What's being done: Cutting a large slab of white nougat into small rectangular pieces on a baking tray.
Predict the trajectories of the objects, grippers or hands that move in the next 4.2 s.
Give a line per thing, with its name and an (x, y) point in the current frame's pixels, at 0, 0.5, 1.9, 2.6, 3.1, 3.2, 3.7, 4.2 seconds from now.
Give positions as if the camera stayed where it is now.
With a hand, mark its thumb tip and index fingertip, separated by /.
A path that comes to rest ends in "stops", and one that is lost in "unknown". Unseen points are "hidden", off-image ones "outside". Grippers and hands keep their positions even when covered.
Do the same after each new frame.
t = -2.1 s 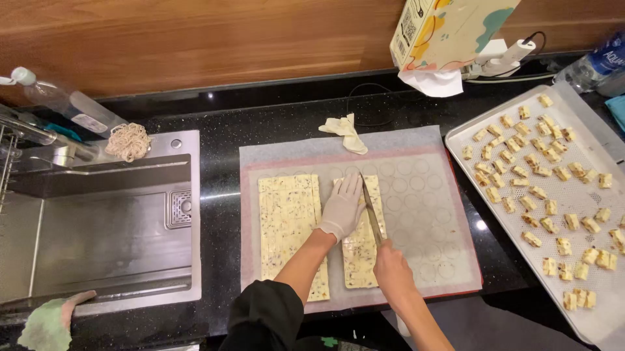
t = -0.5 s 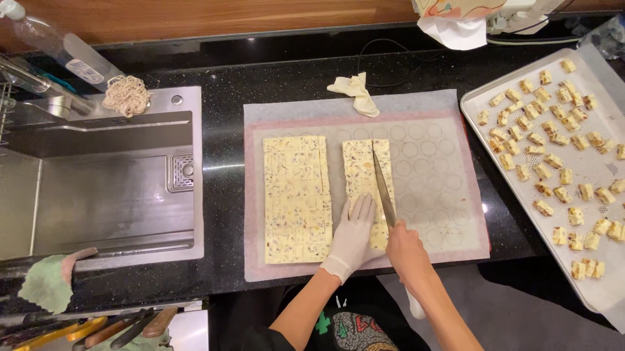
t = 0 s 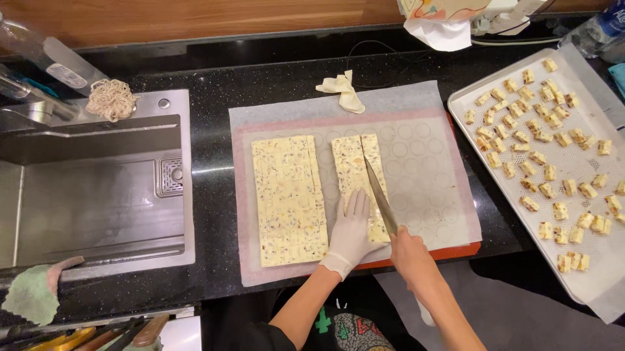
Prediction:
left hand: (383, 240)/(364, 195) (377, 242)/(362, 197) (372, 255)/(361, 208) (368, 239)/(353, 208) (370, 229)/(346, 208) (368, 226)/(346, 207) (365, 221)/(345, 206) (361, 219)/(346, 207)

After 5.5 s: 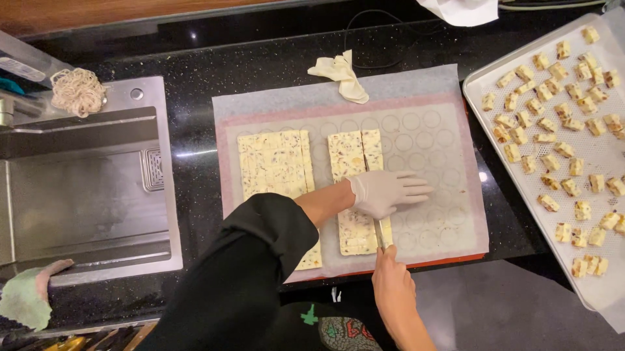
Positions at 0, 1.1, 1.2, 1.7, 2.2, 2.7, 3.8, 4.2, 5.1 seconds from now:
large kitchen knife with white handle: (381, 241) (378, 240) (378, 239) (385, 243) (385, 243) (383, 243) (391, 240) (391, 243) (389, 264)
left hand: (395, 206)/(425, 197) (391, 209)/(427, 193) (391, 208)/(426, 192) (406, 199)/(422, 169) (384, 254)/(357, 205) (380, 250)/(359, 205) (390, 269)/(360, 204) (378, 260)/(369, 207) (378, 254)/(364, 205)
right hand: (377, 254)/(388, 265) (376, 253)/(386, 260) (376, 253)/(386, 262) (387, 265)/(390, 260) (384, 264)/(389, 267) (385, 266)/(388, 271) (390, 258)/(397, 278) (391, 261)/(392, 280) (396, 292)/(396, 301)

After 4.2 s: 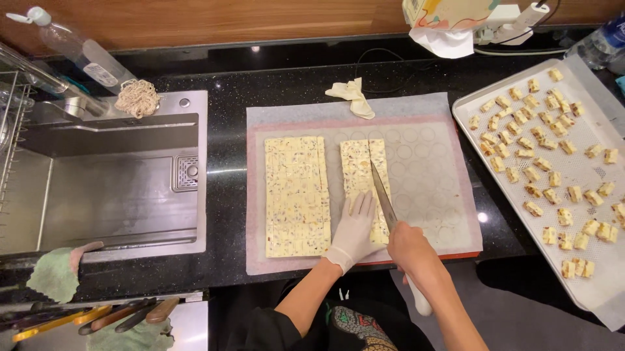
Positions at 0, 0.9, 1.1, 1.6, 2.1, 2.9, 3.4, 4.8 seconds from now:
large kitchen knife with white handle: (393, 221) (391, 243) (390, 246) (386, 244) (390, 246) (387, 248) stops
left hand: (381, 249)/(373, 199) (381, 243)/(368, 196) (380, 244)/(369, 195) (378, 247)/(356, 199) (378, 240)/(356, 198) (368, 239)/(356, 200) (399, 229)/(426, 218) (395, 225)/(432, 207)
right hand: (393, 237)/(394, 255) (397, 267)/(398, 278) (395, 266)/(398, 281) (387, 265)/(395, 274) (391, 264)/(393, 276) (388, 270)/(395, 278) (389, 274)/(394, 282) (387, 275)/(396, 272)

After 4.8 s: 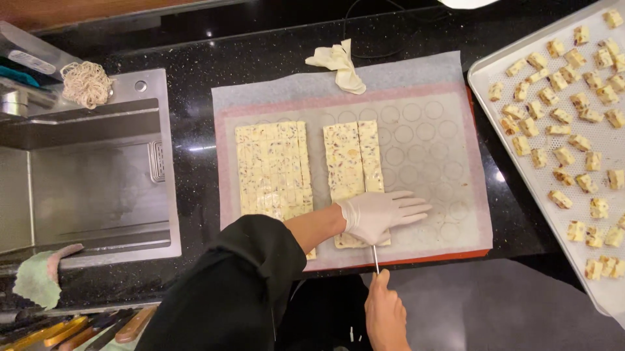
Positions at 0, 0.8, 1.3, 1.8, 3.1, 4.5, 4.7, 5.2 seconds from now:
left hand: (382, 232)/(425, 213) (395, 244)/(426, 210) (346, 229)/(323, 207) (358, 241)/(329, 207) (362, 251)/(330, 209) (394, 240)/(416, 223) (385, 239)/(423, 235) (397, 245)/(430, 227)
right hand: (372, 286)/(384, 281) (374, 280)/(381, 287) (369, 281)/(376, 289) (372, 281)/(379, 286) (373, 279)/(381, 283) (374, 272)/(383, 272) (371, 269)/(384, 268) (373, 275)/(383, 270)

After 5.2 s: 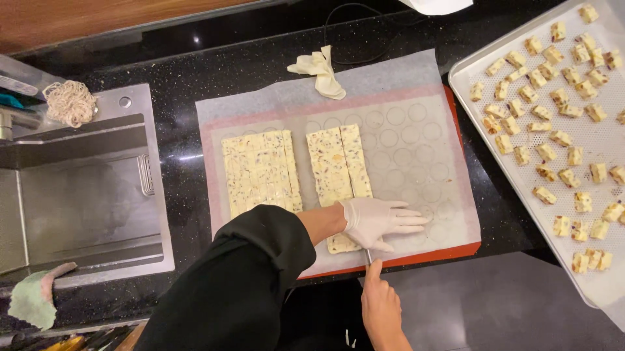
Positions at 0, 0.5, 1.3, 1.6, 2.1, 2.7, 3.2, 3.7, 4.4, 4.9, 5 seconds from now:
large kitchen knife with white handle: (368, 255) (368, 258) (368, 253) (367, 245) (371, 251) (372, 252) (369, 253) (370, 258) (382, 241) (364, 194) (363, 195)
left hand: (389, 248)/(421, 228) (391, 250)/(422, 226) (389, 240)/(422, 222) (351, 245)/(326, 209) (360, 252)/(328, 216) (360, 252)/(328, 218) (360, 253)/(329, 217) (356, 253)/(328, 217) (355, 256)/(318, 219) (333, 226)/(314, 206) (332, 228)/(314, 207)
right hand: (368, 278)/(378, 272) (367, 278)/(379, 272) (367, 275)/(378, 267) (368, 271)/(381, 262) (371, 274)/(384, 268) (373, 275)/(384, 272) (373, 280)/(382, 276) (371, 283)/(379, 286) (382, 262)/(390, 263) (364, 206)/(373, 211) (363, 208)/(372, 211)

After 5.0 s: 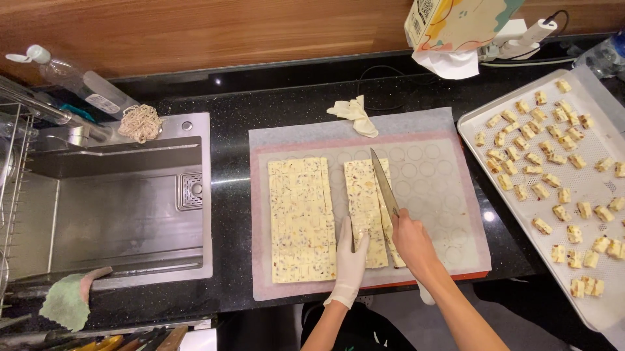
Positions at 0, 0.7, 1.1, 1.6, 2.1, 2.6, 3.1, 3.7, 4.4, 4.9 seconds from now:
large kitchen knife with white handle: (394, 210) (385, 216) (385, 214) (390, 233) (387, 231) stops
left hand: (367, 236)/(349, 219) (365, 240)/(350, 215) (366, 237)/(351, 216) (384, 214)/(385, 202) (399, 192)/(421, 171) (399, 188)/(423, 166) (404, 187)/(422, 164) (405, 187)/(421, 165) (369, 188)/(350, 166) (368, 212)/(348, 190)
right hand: (394, 220)/(401, 224) (386, 230)/(393, 233) (384, 232)/(390, 233) (390, 256)/(396, 245) (386, 255)/(394, 253) (385, 259)/(394, 257) (384, 255)/(391, 258) (385, 254)/(393, 258) (383, 256)/(392, 255) (385, 255)/(395, 246)

